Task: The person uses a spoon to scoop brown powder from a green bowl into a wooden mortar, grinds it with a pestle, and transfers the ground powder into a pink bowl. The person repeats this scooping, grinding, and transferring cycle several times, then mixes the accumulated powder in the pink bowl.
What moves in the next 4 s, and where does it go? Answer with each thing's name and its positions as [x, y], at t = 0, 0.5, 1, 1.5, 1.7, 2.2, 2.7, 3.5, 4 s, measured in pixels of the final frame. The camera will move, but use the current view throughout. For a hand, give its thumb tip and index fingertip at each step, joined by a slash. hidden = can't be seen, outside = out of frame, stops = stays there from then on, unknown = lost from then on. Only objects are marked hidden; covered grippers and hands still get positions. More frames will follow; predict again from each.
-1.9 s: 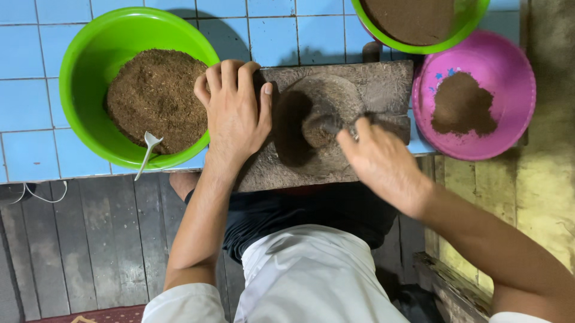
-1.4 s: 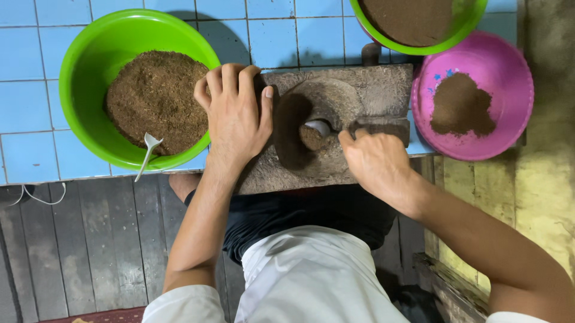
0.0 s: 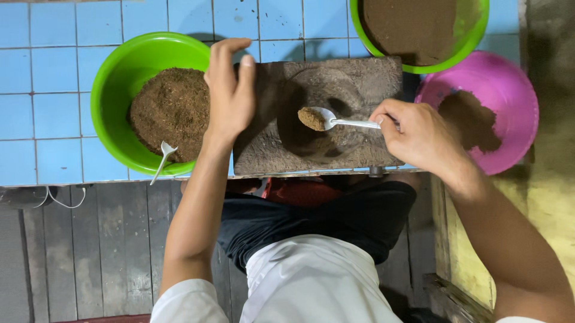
metal spoon: [347, 122] [356, 111] [467, 111] [546, 136] [540, 128] [528, 114] [522, 102] [353, 123] [358, 132]
left hand: [246, 59]/[249, 45] [251, 85]/[285, 64] [379, 70]/[428, 57] [434, 95]/[466, 89] [442, 90]/[467, 86] [491, 113]/[485, 85] outside [276, 91]/[271, 81] [275, 104]/[273, 86]
right hand: [386, 120]/[375, 125] [403, 107]/[389, 113] [519, 119]/[502, 121] outside/[572, 154] [568, 144]/[559, 146] [542, 132]/[541, 131] [550, 129]/[547, 128] [381, 147]/[372, 134] [384, 153]/[384, 151]

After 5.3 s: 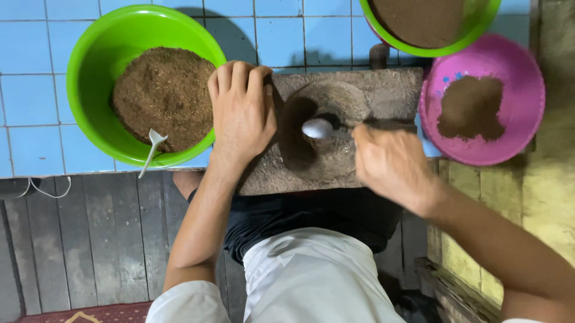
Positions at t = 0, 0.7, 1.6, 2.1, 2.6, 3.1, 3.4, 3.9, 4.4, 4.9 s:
metal spoon: [340, 128] [340, 148] [341, 124] [339, 116] [342, 116] [337, 133] [335, 137] [332, 151] [350, 128] [354, 111]
left hand: [270, 93]/[267, 74] [268, 84]/[267, 69] [269, 82]/[267, 64] [269, 87]/[267, 69] [270, 90]/[268, 73] [270, 93]/[269, 76] [270, 92]/[269, 76] [270, 92]/[268, 75] [268, 71]/[265, 56] [264, 46]/[266, 32]
right hand: [368, 141]/[360, 131] [354, 163]/[362, 164] [367, 131]/[362, 129] [361, 127]/[356, 131] [363, 133]/[359, 132] [351, 151]/[350, 146] [356, 159]/[345, 150] [362, 151]/[348, 151] [388, 128]/[370, 131] [393, 110]/[375, 115]

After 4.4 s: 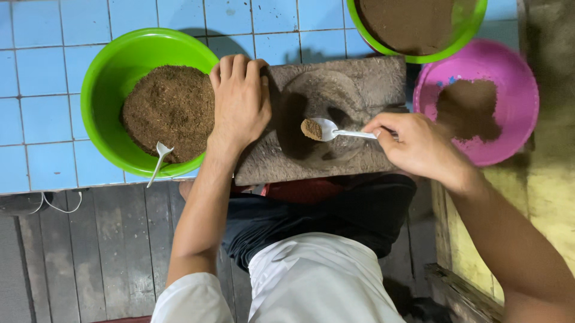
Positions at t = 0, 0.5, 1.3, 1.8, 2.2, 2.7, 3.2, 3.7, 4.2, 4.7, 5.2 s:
metal spoon: [345, 133] [348, 117] [388, 103] [524, 111] [526, 118] [496, 114] [495, 104] [351, 112] [318, 145] [329, 147] [336, 134]
left hand: [265, 83]/[262, 69] [260, 60]/[262, 47] [294, 73]/[334, 54] [426, 76]/[480, 66] [419, 87]/[443, 82] [464, 98]/[476, 82] [543, 125]/[544, 105] [275, 65]/[275, 59] [276, 86]/[277, 72] [278, 93]/[277, 76] [279, 94]/[277, 78]
right hand: [381, 131]/[365, 136] [385, 114]/[368, 120] [431, 101]/[412, 105] [572, 124]/[547, 123] [553, 134]/[540, 129] [507, 140]/[508, 132] [523, 125]/[515, 115] [383, 131]/[373, 122] [334, 176]/[331, 165] [344, 180]/[339, 166] [349, 165]/[346, 155]

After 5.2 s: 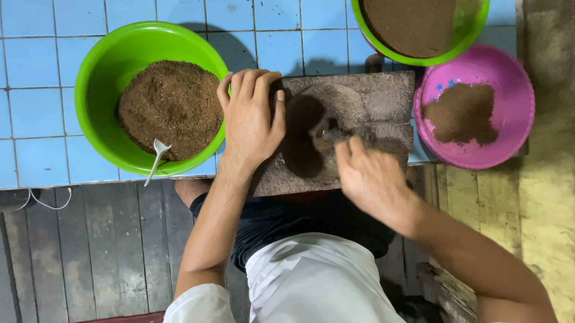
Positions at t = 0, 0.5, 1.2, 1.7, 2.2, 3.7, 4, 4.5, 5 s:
metal spoon: [336, 135] [335, 130] [338, 134] [336, 128] [334, 127] [338, 130] [339, 136] [340, 156] [335, 151]
right hand: [349, 168]/[345, 157] [351, 149]/[346, 143] [358, 148]/[351, 147] [358, 140]/[352, 140] [356, 137]/[349, 138] [353, 139]/[350, 136] [353, 139]/[350, 140] [368, 144]/[348, 155] [369, 140]/[349, 146]

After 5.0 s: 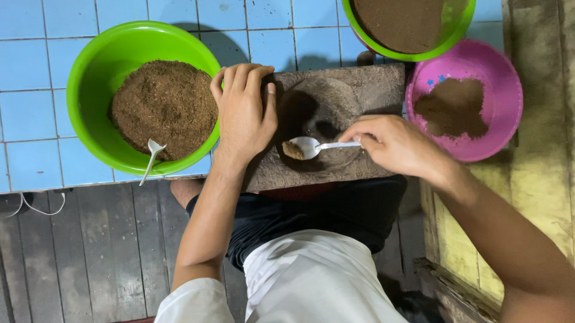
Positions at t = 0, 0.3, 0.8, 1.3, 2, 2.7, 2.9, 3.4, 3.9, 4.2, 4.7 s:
metal spoon: [328, 145] [340, 126] [352, 108] [410, 96] [549, 123] [534, 115] [543, 108] [428, 102] [333, 125] [317, 144] [323, 142]
left hand: [272, 87]/[272, 72] [270, 72]/[271, 60] [255, 45]/[258, 25] [311, 71]/[355, 52] [445, 90]/[471, 89] [496, 116]/[500, 94] [546, 111]/[549, 95] [282, 43]/[278, 24] [269, 78]/[261, 71] [270, 85]/[263, 78] [270, 92]/[265, 85]
right hand: [361, 133]/[342, 140] [377, 120]/[355, 127] [394, 102]/[368, 109] [465, 96]/[432, 94] outside/[564, 131] [544, 136]/[546, 126] [560, 128]/[554, 119] [456, 116]/[449, 106] [357, 147]/[347, 133] [345, 170]/[334, 164] [340, 176]/[335, 165]

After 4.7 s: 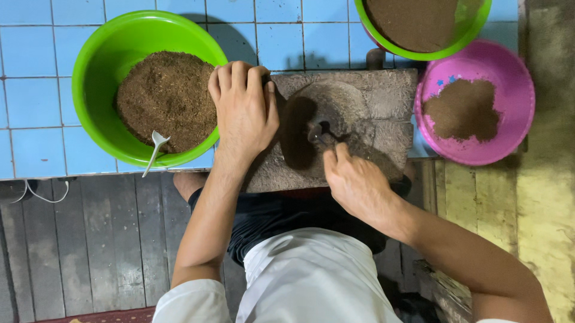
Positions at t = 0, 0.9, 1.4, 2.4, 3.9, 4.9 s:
metal spoon: [323, 139] [323, 141] [335, 131] [340, 134] [354, 117] [528, 118]
left hand: [270, 86]/[266, 78] [270, 88]/[265, 80] [271, 89]/[266, 80] [269, 90]/[267, 83] [268, 52]/[263, 52] [429, 88]/[463, 81]
right hand: [339, 174]/[334, 163] [341, 172]/[336, 163] [358, 156]/[350, 146] [356, 140]/[355, 145] [393, 113]/[373, 118] [562, 132]/[546, 125]

